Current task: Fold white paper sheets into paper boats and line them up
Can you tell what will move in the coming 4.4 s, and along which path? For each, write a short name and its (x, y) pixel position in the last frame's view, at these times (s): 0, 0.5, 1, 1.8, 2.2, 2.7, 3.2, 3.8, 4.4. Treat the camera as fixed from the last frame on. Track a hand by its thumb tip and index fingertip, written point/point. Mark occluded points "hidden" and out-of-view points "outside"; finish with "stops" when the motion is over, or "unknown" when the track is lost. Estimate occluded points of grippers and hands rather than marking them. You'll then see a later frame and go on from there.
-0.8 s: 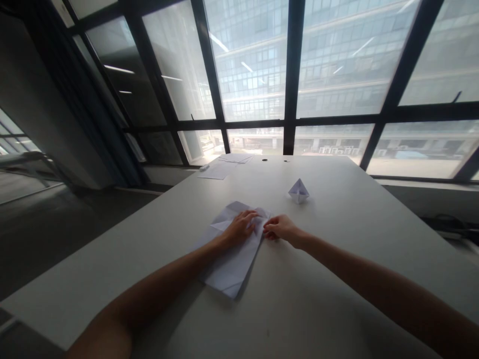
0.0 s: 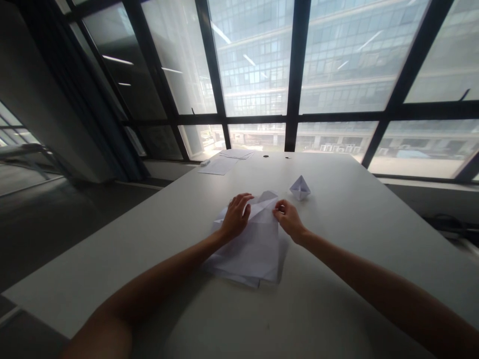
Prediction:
creased white paper sheet: (253, 236) (302, 252) (312, 253) (317, 254) (315, 253) (316, 253) (315, 253) (315, 256) (317, 257)
left hand: (250, 206)/(255, 198) (251, 229)/(256, 216) (311, 225)/(314, 217) (316, 246)/(317, 226) (306, 237)/(306, 219) (311, 253)/(316, 229) (313, 254)/(316, 227) unknown
right hand: (273, 211)/(276, 209) (329, 227)/(327, 224) (338, 229)/(336, 224) (327, 232)/(326, 218) (328, 231)/(328, 218) (328, 232)/(321, 219) (321, 239)/(315, 224) (321, 239)/(315, 224) (332, 240)/(325, 228)

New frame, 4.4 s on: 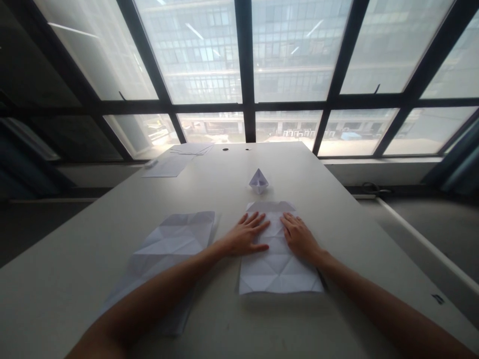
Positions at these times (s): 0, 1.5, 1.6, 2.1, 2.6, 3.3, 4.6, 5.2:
creased white paper sheet: (276, 246) (276, 248) (276, 249) (277, 248) (275, 250) hidden (276, 236) (273, 238)

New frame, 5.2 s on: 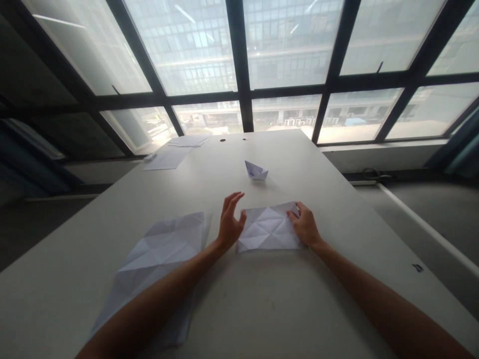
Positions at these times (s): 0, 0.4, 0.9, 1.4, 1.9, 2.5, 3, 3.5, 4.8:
left hand: (247, 211)/(247, 197) (267, 238)/(271, 218) (263, 232)/(263, 213) (268, 228)/(270, 211) (261, 220)/(267, 216) (264, 225)/(269, 219) (266, 229)/(272, 215) (267, 232)/(275, 217) (266, 230)/(274, 212)
right hand: (288, 211)/(288, 208) (276, 222)/(271, 206) (277, 226)/(281, 208) (278, 221)/(281, 203) (292, 208)/(292, 198) (289, 210)/(289, 194) (294, 202)/(291, 197) (301, 197)/(292, 203) (272, 234)/(262, 218)

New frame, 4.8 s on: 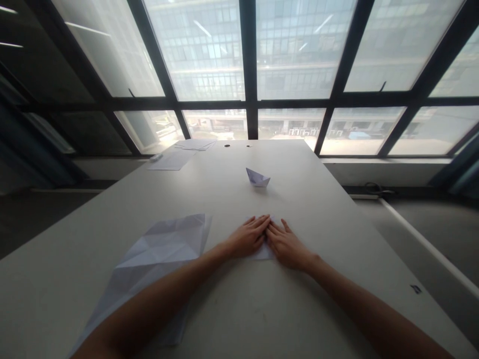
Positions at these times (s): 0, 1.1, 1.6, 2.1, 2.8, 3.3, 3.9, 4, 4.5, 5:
right hand: (270, 242)/(261, 225) (276, 195)/(275, 191) (260, 200)/(259, 192) (257, 201)/(254, 193) (273, 240)/(268, 223) (274, 260)/(272, 238) (268, 242)/(269, 225) (269, 243)/(273, 225) (271, 244)/(277, 225) unknown

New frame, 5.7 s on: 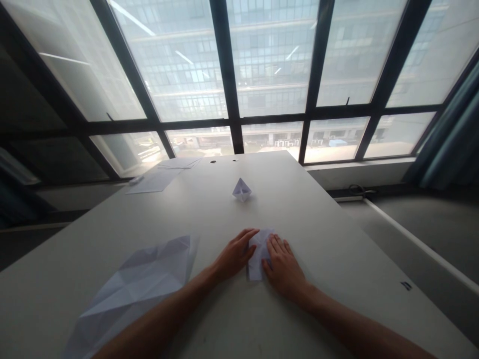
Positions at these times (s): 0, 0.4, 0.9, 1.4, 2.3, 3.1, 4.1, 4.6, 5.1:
creased white paper sheet: (260, 254) (260, 256) (266, 256) (266, 260) (267, 259) (269, 260) (265, 257) stops
left hand: (255, 245)/(261, 231) (251, 240)/(256, 224) (262, 257)/(269, 242) (263, 267)/(273, 248) (265, 268)/(272, 245) (265, 269)/(274, 248) (264, 266)/(272, 247) (263, 265)/(272, 246) (265, 263)/(269, 238)
right hand: (264, 259)/(267, 239) (263, 257)/(264, 240) (275, 234)/(264, 237) (280, 239)/(280, 224) (282, 244)/(277, 234) (281, 248)/(277, 234) (282, 250)/(276, 235) (279, 248)/(275, 234) unknown

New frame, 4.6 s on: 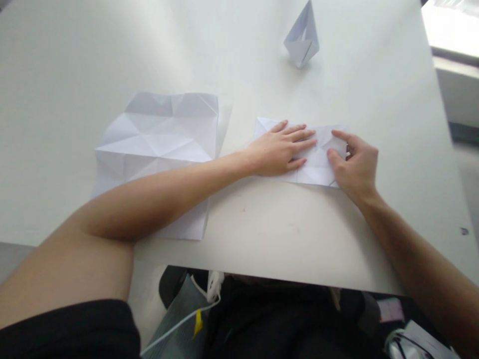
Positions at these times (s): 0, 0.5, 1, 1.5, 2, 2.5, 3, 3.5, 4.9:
creased white paper sheet: (303, 153) (304, 151) (303, 155) (300, 155) (299, 156) (304, 160) (297, 159) stops
left hand: (304, 163)/(322, 145) (307, 161)/(323, 135) (307, 142)/(315, 122) (306, 157)/(314, 134) (306, 158)/(317, 137) (303, 160)/(312, 132) (301, 152)/(313, 134) (303, 163)/(320, 146) (306, 158)/(316, 137)

